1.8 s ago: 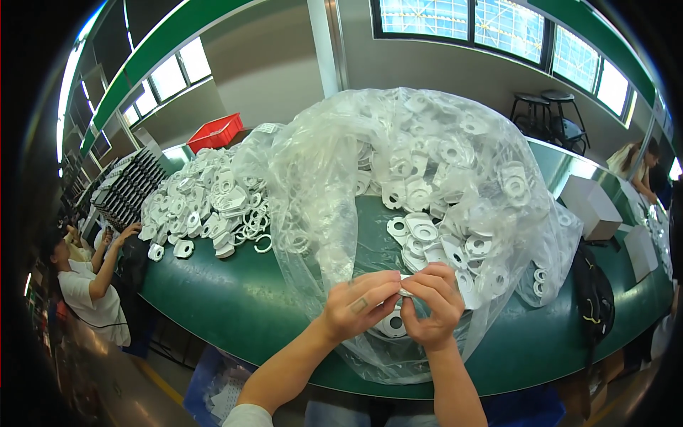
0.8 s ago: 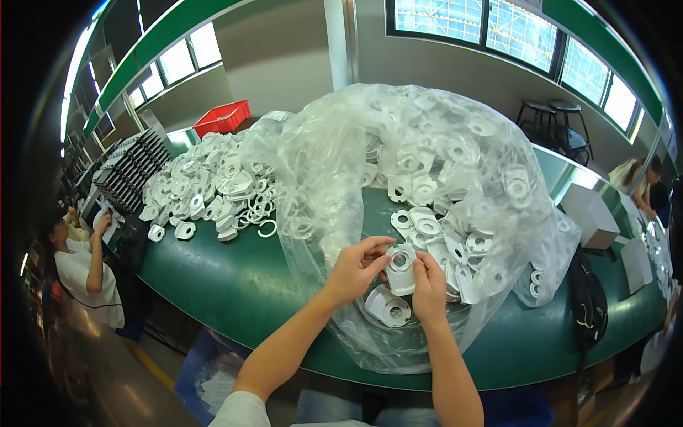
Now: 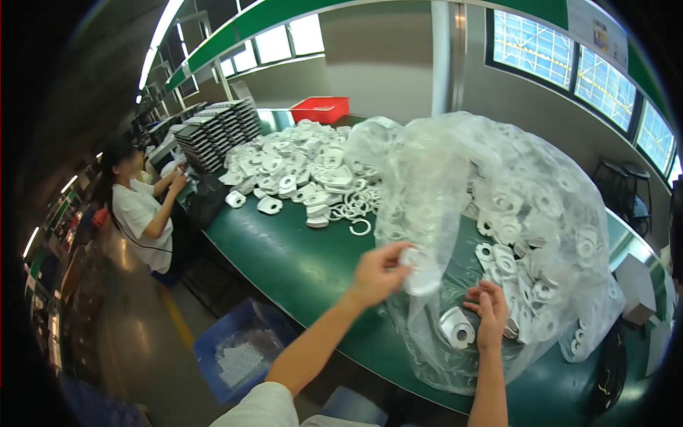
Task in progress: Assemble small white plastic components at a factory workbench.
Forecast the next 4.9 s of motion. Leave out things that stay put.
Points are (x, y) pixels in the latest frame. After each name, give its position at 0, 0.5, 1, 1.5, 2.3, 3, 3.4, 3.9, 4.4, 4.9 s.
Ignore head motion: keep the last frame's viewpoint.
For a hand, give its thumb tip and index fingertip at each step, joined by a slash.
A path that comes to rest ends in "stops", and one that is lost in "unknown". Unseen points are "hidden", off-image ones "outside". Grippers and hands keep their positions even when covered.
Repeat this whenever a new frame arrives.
white plastic housing: (420, 271) (300, 172) hidden hidden hidden hidden hidden hidden hidden hidden
white plastic housing: (488, 223) (488, 223) (475, 231) (461, 240) (467, 278) (465, 283) (467, 286) (468, 292) stops
clear plastic ring insert: hidden hidden hidden hidden hidden hidden (484, 274) (470, 281) stops
left hand: (404, 268)/(407, 248) (308, 177)/(308, 162) (471, 242)/(472, 230) (450, 218)/(448, 221) (540, 328)/(543, 323) (558, 350)/(562, 343) (478, 292)/(490, 277) (462, 291)/(468, 281) (466, 282)/(469, 265) (461, 277)/(462, 274)
right hand: (484, 292)/(480, 283) (474, 294)/(467, 294) (456, 293)/(451, 293) (461, 279)/(455, 275) (459, 271)/(454, 274) (463, 287)/(461, 285) (465, 291)/(465, 278) (470, 297)/(472, 285) (473, 287)/(472, 282) (468, 290)/(467, 283)

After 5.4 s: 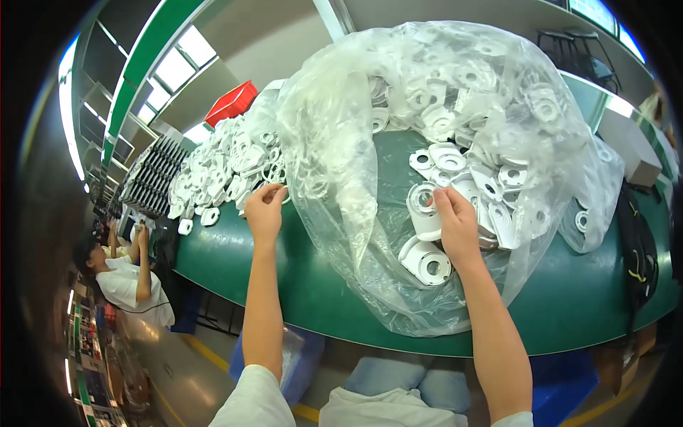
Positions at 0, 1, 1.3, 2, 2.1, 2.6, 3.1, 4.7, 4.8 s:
white plastic split ring: (281, 194) (410, 194) (417, 197) (419, 199) (420, 199) (419, 199) (418, 203) stops
left hand: (288, 187)/(286, 183) (400, 216)/(412, 207) (406, 221)/(419, 211) (410, 215)/(416, 198) (412, 215)/(417, 201) (414, 219)/(417, 208) (409, 208)/(411, 196) stops
right hand: (440, 190)/(432, 206) (431, 217)/(427, 193) (427, 214)/(425, 197) (433, 212)/(428, 195) (435, 210)/(429, 195) (428, 215)/(426, 197) (426, 222)/(428, 196) (432, 204)/(423, 207) (427, 208)/(420, 210)

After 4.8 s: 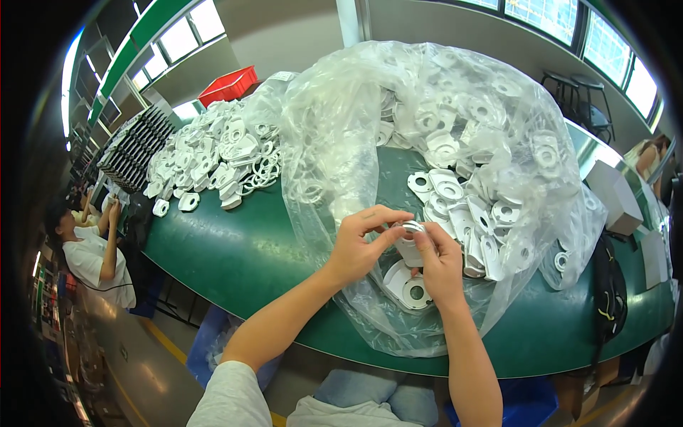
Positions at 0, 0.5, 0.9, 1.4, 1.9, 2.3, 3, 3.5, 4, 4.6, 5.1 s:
white plastic housing: (412, 243) (409, 252) (406, 261) (402, 244) (227, 220) hidden hidden hidden hidden hidden hidden
white plastic housing: (420, 185) (420, 185) (420, 185) (420, 185) (420, 185) (420, 185) (407, 227) (407, 227) (414, 226) (417, 236) (417, 234)
clear plastic ring insert: (411, 233) (407, 242) (404, 251) (401, 231) hidden hidden hidden hidden hidden hidden hidden
clear plastic ring insert: hidden hidden hidden hidden hidden hidden hidden hidden (420, 202) (417, 220) (417, 220)
left hand: (398, 231)/(408, 218) (397, 235)/(404, 225) (397, 237)/(402, 231) (399, 243)/(405, 212) (213, 205)/(213, 201) (366, 196)/(377, 183) (407, 202)/(412, 195) (543, 270)/(548, 274) (405, 221)/(427, 205) (393, 241)/(421, 217) (263, 186)/(263, 178)
right hand: (418, 231)/(409, 232) (415, 236)/(406, 238) (415, 236)/(412, 247) (418, 231)/(409, 231) (438, 220)/(419, 225) (433, 224)/(415, 231) (406, 230)/(415, 206) (405, 229)/(401, 220) (410, 236)/(411, 211) (424, 226)/(421, 214) (425, 225)/(416, 218)

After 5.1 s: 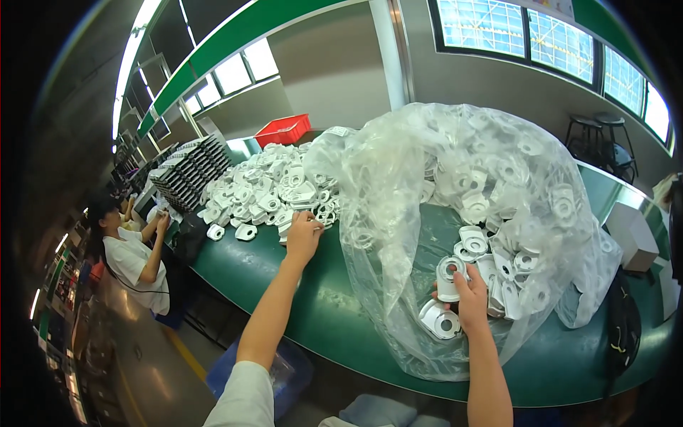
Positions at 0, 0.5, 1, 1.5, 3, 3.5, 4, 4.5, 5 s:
white plastic housing: (450, 279) (451, 278) (450, 275) (453, 276) (454, 282) (450, 284) (445, 292) (455, 284) (441, 280)
white plastic split ring: hidden hidden (440, 235) (447, 260) (455, 269) (454, 267) hidden hidden hidden
clear plastic ring insert: (451, 268) (452, 267) (451, 265) (454, 265) (455, 271) (451, 273) (445, 283) (455, 275) (438, 270)
left hand: (321, 229)/(321, 222) (318, 209)/(320, 208) (435, 239)/(439, 233) (442, 261)/(443, 257) (444, 264)/(448, 261) (447, 267)/(455, 259) (445, 270)/(446, 266) (449, 276)/(457, 262) (429, 267)/(434, 255)
right hand: (458, 272)/(451, 266) (457, 271)/(451, 266) (465, 267)/(451, 264) (473, 265)/(452, 263) (461, 271)/(452, 266) (458, 270)/(445, 274) (458, 272)/(444, 284) (471, 266)/(451, 276) (454, 284)/(451, 272)

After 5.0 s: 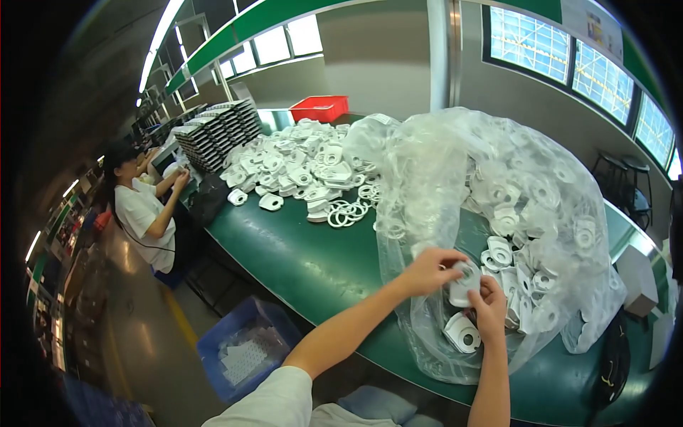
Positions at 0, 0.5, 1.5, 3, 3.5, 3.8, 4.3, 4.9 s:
white plastic housing: (464, 284) (294, 198) hidden hidden hidden hidden hidden hidden
white plastic housing: (499, 252) (499, 252) (483, 276) (480, 285) stops
left hand: (456, 269)/(462, 257) (303, 192)/(301, 178) (544, 306)/(549, 296) (472, 265)/(470, 264) (347, 219)/(346, 214) (341, 210)/(340, 206) (341, 207)/(342, 204) (343, 194)/(344, 194)
right hand: (476, 289)/(474, 278) (470, 283)/(465, 280) (469, 277)/(482, 259) (482, 278)/(474, 273) stops

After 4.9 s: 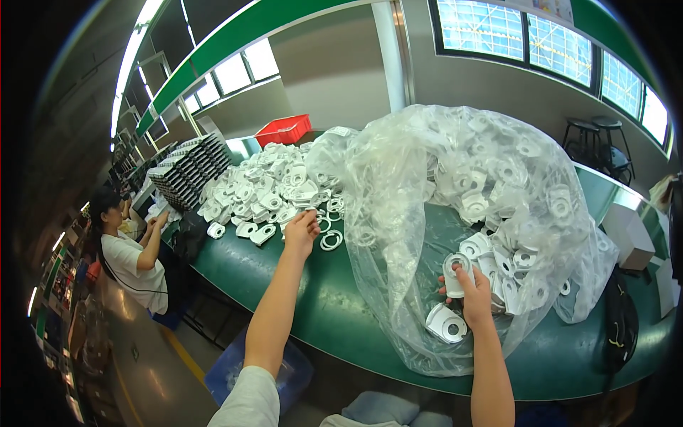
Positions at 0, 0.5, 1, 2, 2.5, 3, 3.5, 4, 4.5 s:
white plastic split ring: hidden hidden hidden hidden (372, 212) (430, 258) (445, 255) (453, 261) (457, 265)
left hand: (312, 212)/(313, 211) (329, 208)/(328, 208) (326, 209)/(323, 211) (302, 222)/(299, 215) (369, 212)/(370, 208) (426, 248)/(429, 245) (440, 253)/(442, 251) (443, 260)/(444, 259) (444, 261)/(446, 254)
right hand: (460, 268)/(452, 265) (459, 268)/(450, 266) (457, 269)/(449, 266) (459, 267)/(450, 265) (460, 267)/(452, 264) (469, 263)/(454, 264) (475, 262)/(454, 262) (471, 265)/(453, 264) (456, 275)/(452, 266)

